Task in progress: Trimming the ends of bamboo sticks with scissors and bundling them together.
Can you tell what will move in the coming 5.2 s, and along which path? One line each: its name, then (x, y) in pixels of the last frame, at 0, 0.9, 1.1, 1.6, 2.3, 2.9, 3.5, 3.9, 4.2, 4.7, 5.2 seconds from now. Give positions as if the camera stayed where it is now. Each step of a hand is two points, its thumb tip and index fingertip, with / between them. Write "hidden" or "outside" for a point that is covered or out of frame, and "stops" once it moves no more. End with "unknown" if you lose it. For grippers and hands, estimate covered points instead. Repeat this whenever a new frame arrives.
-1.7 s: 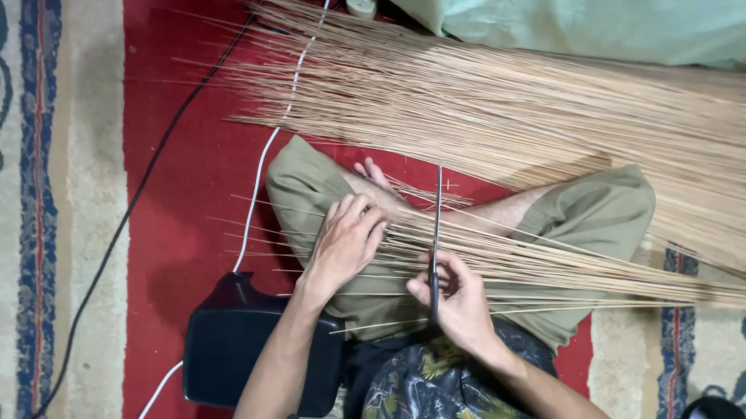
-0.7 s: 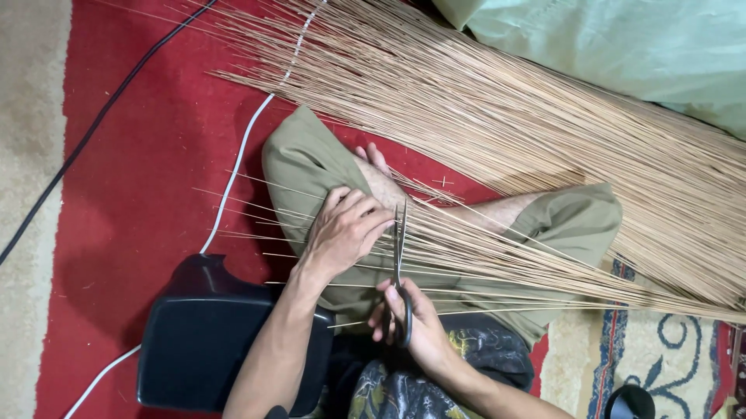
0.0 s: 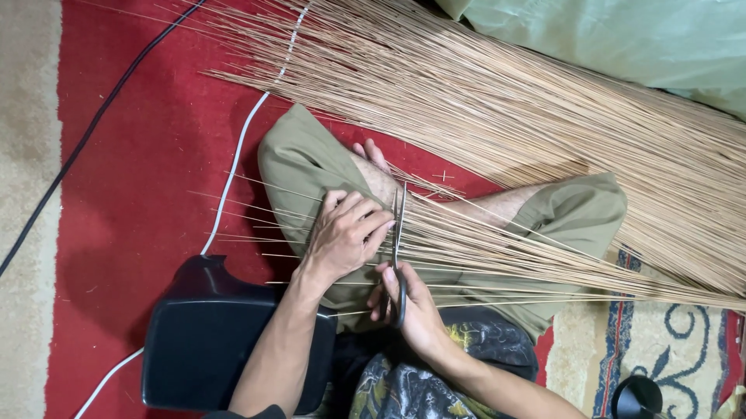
black-handled scissors: (396, 258) (395, 259) (394, 258) (392, 258) (395, 254) (413, 253) (457, 233) (463, 231) (480, 218) (483, 203) (474, 199)
small bunch of bamboo sticks: (530, 258) (529, 254) (529, 253) (526, 251) (526, 248) (531, 255) (539, 276) (538, 281) (536, 284) (508, 280) (497, 278)
left hand: (388, 220)/(391, 216) (388, 222)/(395, 214) (386, 221)/(393, 214) (384, 221)/(390, 213) (381, 220)/(390, 209) (376, 213)/(385, 206) (426, 225)/(434, 223) (433, 234)/(436, 231) (447, 236)/(448, 235) (409, 203)/(413, 203) (398, 200)/(401, 188)
right hand: (388, 271)/(374, 270) (378, 276)/(371, 279) (375, 277)/(370, 279) (375, 276)/(370, 278) (377, 276)/(375, 278) (390, 283)/(394, 270) (437, 253)/(434, 240) (443, 253)/(444, 242) (453, 241)/(460, 225) (461, 227)/(470, 210) (459, 224)/(469, 205)

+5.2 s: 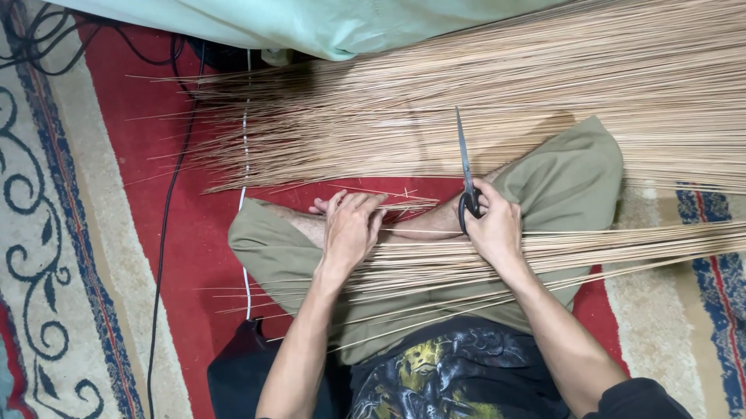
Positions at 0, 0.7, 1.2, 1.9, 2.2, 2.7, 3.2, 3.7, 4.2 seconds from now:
black-handled scissors: (467, 177) (455, 188) (401, 233) (371, 285) (375, 308) (374, 304) (369, 294) (365, 284) (365, 282)
small bunch of bamboo sticks: (534, 254) (530, 253) (500, 250) (464, 244) (455, 244) (452, 247) (456, 243) (463, 243) (465, 242)
left hand: (384, 212)/(385, 199) (370, 221)/(377, 208) (332, 239)/(344, 230) (338, 256)/(338, 250) (336, 249)/(341, 244) (339, 248)/(343, 241) (341, 255)/(340, 253) stops
right hand: (459, 209)/(466, 185) (438, 224)/(448, 199) (388, 272)/(395, 245) (357, 323)/(367, 299) (364, 344)/(370, 324) (361, 331)/(372, 317) (358, 317)/(364, 307) (354, 303)/(360, 297) (351, 300)/(361, 294)

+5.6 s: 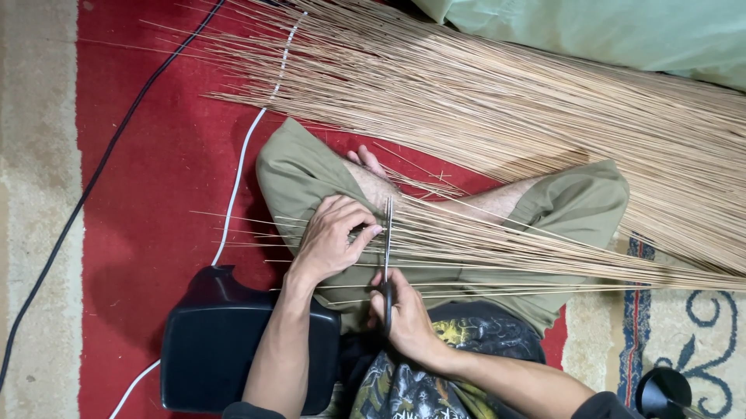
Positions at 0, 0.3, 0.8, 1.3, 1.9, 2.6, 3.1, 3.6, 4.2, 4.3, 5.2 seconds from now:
black-handled scissors: (387, 265) (387, 266) (385, 265) (399, 256) (407, 212) (414, 202) (468, 199) (490, 196) (467, 194) (466, 193) (465, 216)
small bunch of bamboo sticks: (533, 251) (534, 252) (533, 251) (530, 247) (527, 243) (528, 244) (543, 260) (546, 263) (529, 266) (528, 266) (542, 264)
left hand: (377, 230)/(372, 228) (379, 230)/(374, 227) (377, 231)/(372, 228) (375, 228)/(369, 226) (378, 230)/(372, 234) (377, 227)/(378, 226) (428, 218)/(430, 215) (454, 215)/(454, 213) (440, 213)/(439, 212) (438, 213)/(437, 209) (415, 217)/(420, 210)
right hand: (374, 298)/(371, 287) (374, 299)/(372, 285) (373, 300)/(373, 287) (375, 287)/(383, 268) (384, 239)/(396, 220) (393, 232)/(404, 211) (445, 224)/(458, 205) (470, 222)/(480, 204) (456, 221)/(463, 202) (454, 221)/(461, 202) (449, 245)/(454, 223)

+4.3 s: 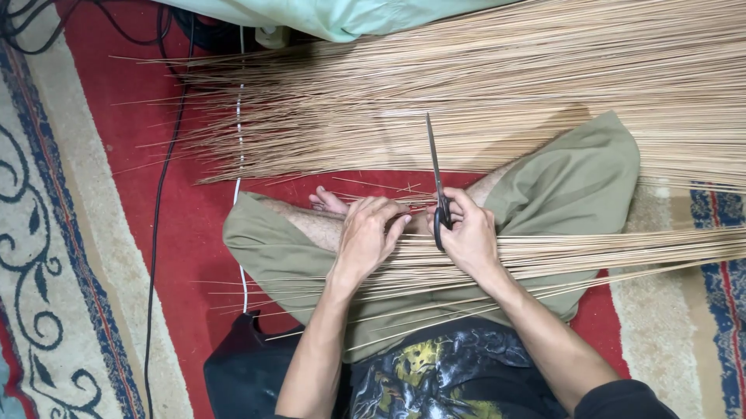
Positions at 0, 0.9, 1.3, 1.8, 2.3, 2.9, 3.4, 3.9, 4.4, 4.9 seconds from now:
black-handled scissors: (438, 186) (421, 220) (398, 245) (396, 267) (378, 300) (378, 319) (372, 316) (355, 296) (355, 284) (355, 281)
small bunch of bamboo sticks: (536, 253) (518, 259) (501, 257) (483, 252) (468, 250) (447, 257) stops
left hand: (406, 219)/(409, 214) (356, 239)/(364, 229) (340, 262)/(337, 245) (336, 269)/(338, 263) (335, 263)/(339, 260) (329, 259)/(333, 256) stops
right hand: (432, 220)/(436, 197) (410, 255)/(412, 230) (391, 284)/(392, 258) (385, 311)/(387, 284) (369, 344)/(370, 318) (365, 362)/(374, 338) (357, 352)/(367, 333) (337, 330)/(349, 309) (336, 313)/(352, 294) (339, 309)/(351, 297)

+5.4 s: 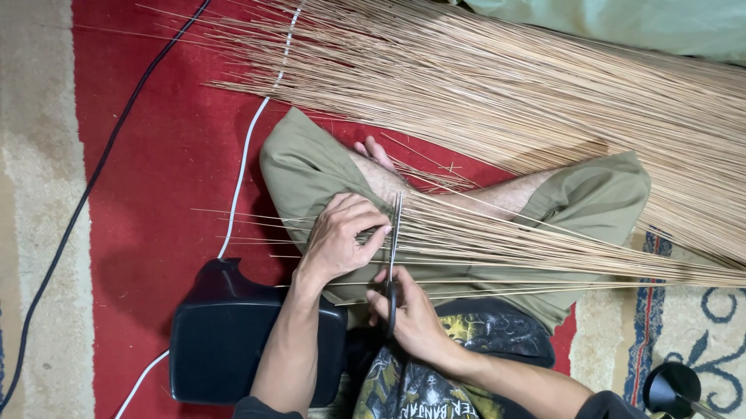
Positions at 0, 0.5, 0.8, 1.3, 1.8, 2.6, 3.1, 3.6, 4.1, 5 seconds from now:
black-handled scissors: (392, 264) (391, 264) (391, 265) (389, 265) (417, 247) (462, 229) (490, 213) (493, 184) (492, 180) (474, 189)
small bunch of bamboo sticks: (541, 248) (539, 247) (538, 247) (539, 248) (547, 253) (551, 259) (544, 266) (532, 264) (528, 262) (539, 255)
left hand: (385, 229)/(388, 227) (384, 229)/(387, 225) (383, 229)/(388, 225) (383, 227)/(385, 224) (400, 233)/(399, 231) (439, 251)/(448, 248) (447, 236)/(451, 234) (424, 195)/(428, 194) (373, 185)/(379, 182) (378, 207)/(381, 195)
right hand: (370, 295)/(373, 283) (376, 297)/(377, 285) (374, 298)/(377, 288) (367, 300)/(374, 286) (388, 281)/(399, 260) (429, 251)/(444, 233) (454, 233)/(471, 217) (468, 206)/(478, 195) (468, 204)/(478, 192) (447, 217)/(459, 202)

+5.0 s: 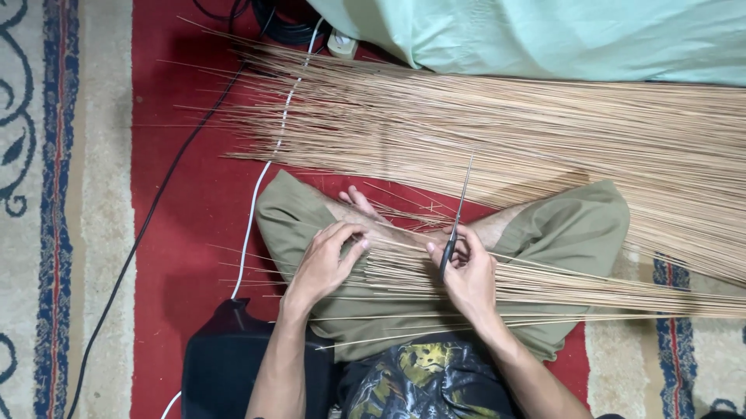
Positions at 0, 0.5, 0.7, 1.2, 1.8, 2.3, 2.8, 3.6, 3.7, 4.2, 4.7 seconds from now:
black-handled scissors: (457, 221) (413, 272) (398, 299) (388, 328) (382, 312) (381, 307) (382, 311) (379, 312) (379, 312) (378, 310) (429, 257)
small bunch of bamboo sticks: (527, 283) (527, 280) (522, 278) (515, 278) (510, 277) (511, 276) (514, 277) (512, 277) (512, 277) (506, 275) (506, 279)
left hand: (365, 244)/(369, 233) (360, 268)/(363, 262) (362, 265)/(365, 260) (361, 260)/(364, 258) (360, 270)/(363, 268) (361, 269)/(364, 268) (361, 272)/(364, 270) (360, 273)/(363, 271) (359, 274)/(362, 271) (354, 269)/(357, 265) (378, 279)/(391, 270)
right hand: (432, 249)/(445, 235) (392, 305)/(398, 284) (383, 331)/(386, 317) (382, 350)/(380, 354) (372, 326)/(370, 329) (367, 322)/(369, 322) (365, 330)/(373, 321) (364, 338)/(368, 329) (364, 338)/(368, 332) (358, 342)/(367, 328) (394, 284)/(411, 264)

